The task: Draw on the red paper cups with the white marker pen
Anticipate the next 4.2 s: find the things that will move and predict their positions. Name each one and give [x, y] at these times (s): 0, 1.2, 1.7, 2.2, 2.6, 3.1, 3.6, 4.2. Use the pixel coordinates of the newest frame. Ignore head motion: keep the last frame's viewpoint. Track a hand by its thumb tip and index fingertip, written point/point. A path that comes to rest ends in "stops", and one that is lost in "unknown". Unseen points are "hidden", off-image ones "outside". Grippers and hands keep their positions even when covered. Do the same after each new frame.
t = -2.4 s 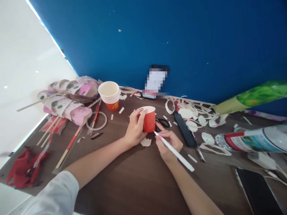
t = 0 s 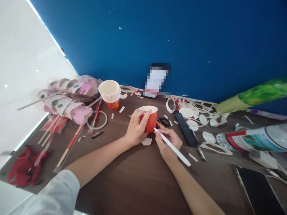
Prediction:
white marker pen: [172, 147] [171, 145] [181, 150] [171, 146] [170, 145] [170, 145] [172, 145] [173, 144]
right hand: [155, 132]/[156, 131] [155, 130]/[156, 128] [177, 142]/[163, 130] [158, 130]/[160, 129] [156, 131]/[159, 130] [157, 130]/[159, 130] [160, 129]/[162, 129] [161, 128]/[163, 128]

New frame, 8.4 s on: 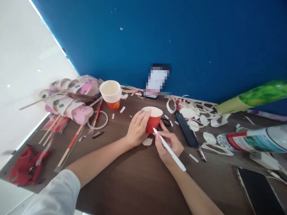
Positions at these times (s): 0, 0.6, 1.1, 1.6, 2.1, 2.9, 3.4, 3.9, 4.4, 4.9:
right hand: [155, 135]/[156, 132] [154, 134]/[155, 132] [155, 135]/[157, 132] [155, 134]/[156, 131] [156, 134]/[158, 131] [157, 133]/[159, 129] [167, 132]/[167, 128] [156, 135]/[158, 135] stops

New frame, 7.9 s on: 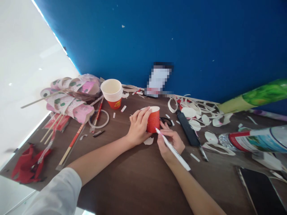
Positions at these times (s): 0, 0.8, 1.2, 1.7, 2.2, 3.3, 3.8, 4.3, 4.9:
white marker pen: [173, 149] [173, 149] [173, 148] [172, 150] [169, 148] [167, 148] [166, 146] [169, 147] [169, 146]

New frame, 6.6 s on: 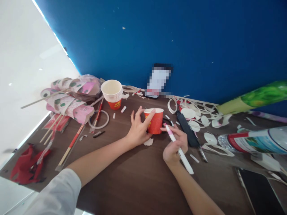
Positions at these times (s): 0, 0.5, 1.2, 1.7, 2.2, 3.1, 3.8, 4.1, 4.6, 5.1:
white marker pen: [179, 149] [173, 153] [174, 152] [176, 151] [174, 152] [175, 152] [172, 149] stops
left hand: [150, 129]/[154, 110] [150, 128]/[145, 106] [148, 127]/[145, 107] [148, 128]/[146, 106] stops
right hand: [179, 141]/[167, 129] [158, 135]/[161, 137] [158, 135]/[160, 136] [159, 135]/[161, 137] [158, 136]/[160, 139] [159, 135]/[161, 138] [157, 134]/[159, 135] [158, 134]/[160, 135] [157, 133]/[159, 132] [158, 133]/[160, 133]

